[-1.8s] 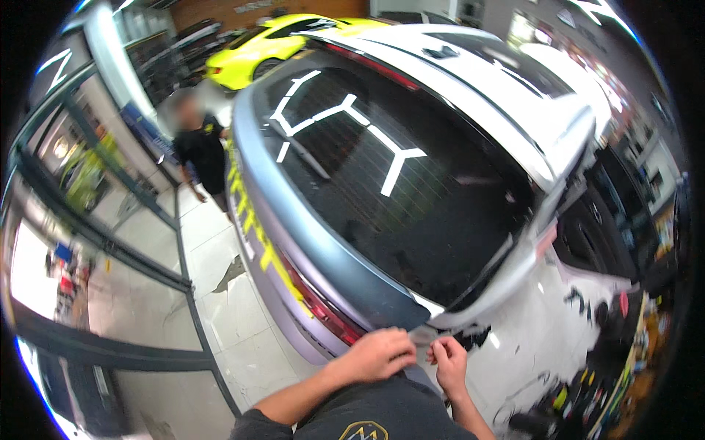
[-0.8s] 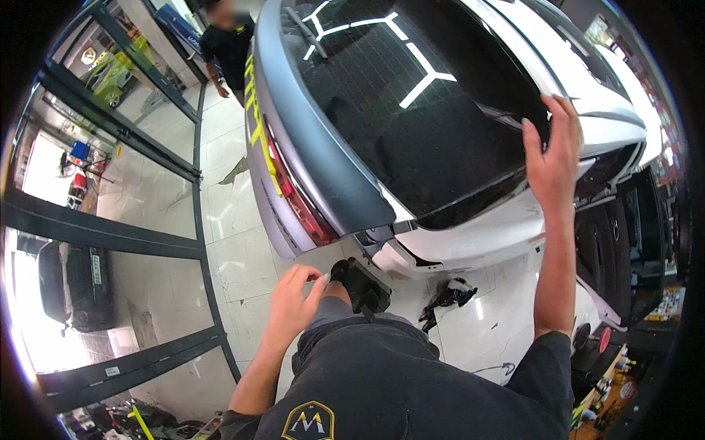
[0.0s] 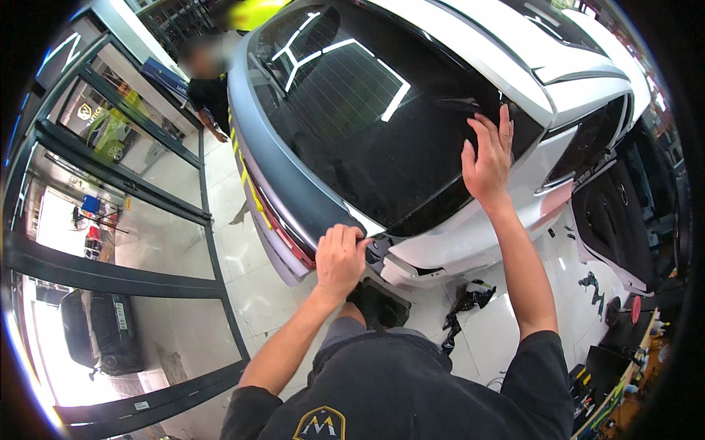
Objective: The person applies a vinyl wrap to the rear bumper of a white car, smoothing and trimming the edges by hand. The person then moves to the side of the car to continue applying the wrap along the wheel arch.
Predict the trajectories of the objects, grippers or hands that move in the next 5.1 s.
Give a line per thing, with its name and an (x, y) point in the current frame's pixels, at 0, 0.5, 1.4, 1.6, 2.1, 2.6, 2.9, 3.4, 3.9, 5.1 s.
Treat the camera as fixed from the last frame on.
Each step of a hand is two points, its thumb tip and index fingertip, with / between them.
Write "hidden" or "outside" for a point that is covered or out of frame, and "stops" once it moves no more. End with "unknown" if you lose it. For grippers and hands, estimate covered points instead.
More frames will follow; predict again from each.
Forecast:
blue-grey vinyl wrap strip: (281, 165) (277, 167) (274, 173) (275, 172) (278, 166) (282, 170) (277, 169) (274, 160) (272, 159) (268, 156)
left hand: (367, 240)/(359, 236) (364, 238)/(360, 239) (361, 247)/(355, 243) (365, 250)/(362, 247) (372, 276)/(363, 278) (347, 285)/(353, 283) (353, 285)/(360, 284) (349, 290)/(358, 290) (343, 290)/(353, 291) (343, 290)/(354, 287)
right hand: (471, 142)/(472, 120) (477, 143)/(470, 129) (475, 146)/(468, 138) (474, 147)/(466, 140) (477, 147)/(471, 140) (377, 250)/(374, 253) (368, 236)/(369, 250) (376, 244)/(376, 252) (374, 243)/(375, 252) (358, 240)/(362, 255)

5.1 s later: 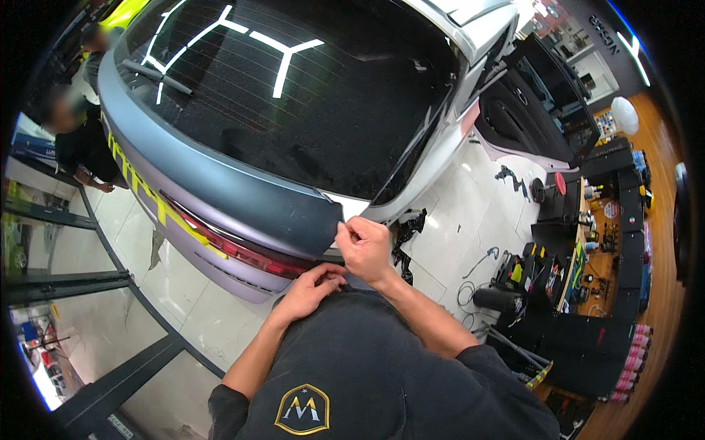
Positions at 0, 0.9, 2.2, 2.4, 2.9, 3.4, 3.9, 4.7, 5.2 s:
blue-grey vinyl wrap strip: (204, 176) (200, 185) (209, 206) (212, 209) (220, 192) (208, 197) (209, 201) (191, 185) (197, 189)
left hand: (338, 282)/(343, 274) (276, 266)/(310, 270) (291, 261)/(320, 258) (296, 261)/(325, 260) (290, 278)/(309, 275) (302, 262)/(293, 267) (309, 261)/(291, 266) (320, 271)/(291, 272) (309, 264)/(299, 271)
right hand: (340, 227)/(350, 240) (321, 237)/(346, 244) (310, 262)/(321, 261) (308, 264)/(321, 269) (282, 282)/(304, 278) (326, 255)/(290, 268) (311, 247)/(309, 247) (307, 255)/(301, 254) (300, 247)/(294, 251)

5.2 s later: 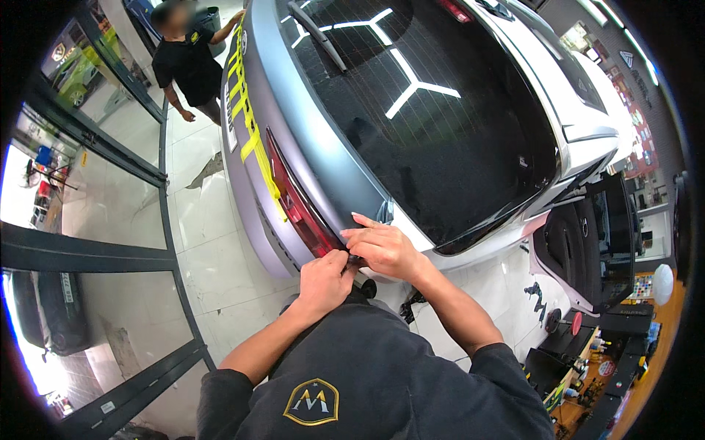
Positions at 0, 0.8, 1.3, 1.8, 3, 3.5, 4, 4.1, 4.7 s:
blue-grey vinyl wrap strip: (314, 148) (332, 158) (333, 147) (331, 139) (276, 27) outside outside outside (290, 52)
left hand: (357, 267)/(345, 267) (363, 279)/(358, 273) (271, 200)/(271, 203) (361, 249)/(356, 239) unknown
right hand: (361, 249)/(356, 249) (366, 246)/(370, 246) (347, 233)/(357, 221) (376, 241)/(375, 228) unknown

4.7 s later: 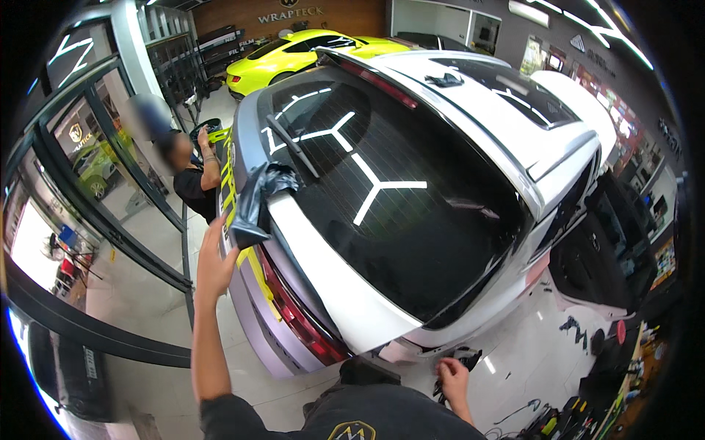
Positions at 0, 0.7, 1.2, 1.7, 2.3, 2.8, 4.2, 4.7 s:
left hand: (227, 249)/(219, 219) (294, 437)/(292, 439) (314, 403)/(312, 406) (307, 414)/(306, 412) (293, 427)/(294, 428) (317, 427)/(317, 427) (312, 411)/(312, 411) (405, 355)/(402, 345)
right hand: (438, 368)/(436, 365) (461, 376)/(452, 371) (498, 439)/(491, 438) (377, 431)/(375, 426) (381, 379)/(385, 369) (385, 341)/(393, 335) (437, 359)/(438, 354) (418, 376)/(418, 371)

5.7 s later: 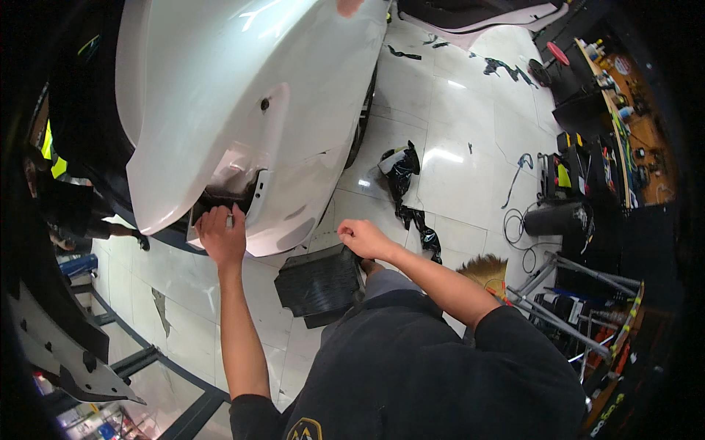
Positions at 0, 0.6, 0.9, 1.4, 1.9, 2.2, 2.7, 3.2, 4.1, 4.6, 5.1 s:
left hand: (234, 206)/(229, 217) (223, 190)/(218, 195) (197, 218)/(195, 229) (174, 262)/(156, 262) (178, 264)/(157, 265) (181, 260)/(159, 260) (181, 263)/(156, 265) (181, 270)/(155, 275) (183, 262)/(156, 265) (151, 250)/(131, 250) (158, 260)/(145, 262)
right hand: (344, 236)/(343, 232) (395, 279)/(393, 277) (364, 217)/(360, 213) (345, 158)/(341, 142) (345, 177)/(334, 160) (349, 208)/(342, 198) (335, 192)/(331, 179) (337, 190)/(333, 180) (338, 164)/(335, 167) (330, 154)/(323, 165) (334, 148)/(319, 168)

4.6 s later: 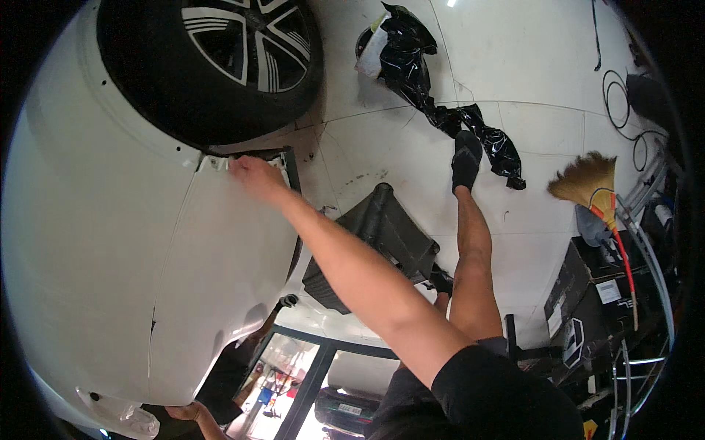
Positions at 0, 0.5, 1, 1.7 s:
left hand: (174, 387)/(167, 387) (182, 391)/(178, 394) (192, 389)/(187, 389) (186, 364)/(181, 364)
right hand: (234, 161)/(245, 175) (226, 157)/(244, 181) (239, 154)/(253, 179) (668, 150)/(663, 156)

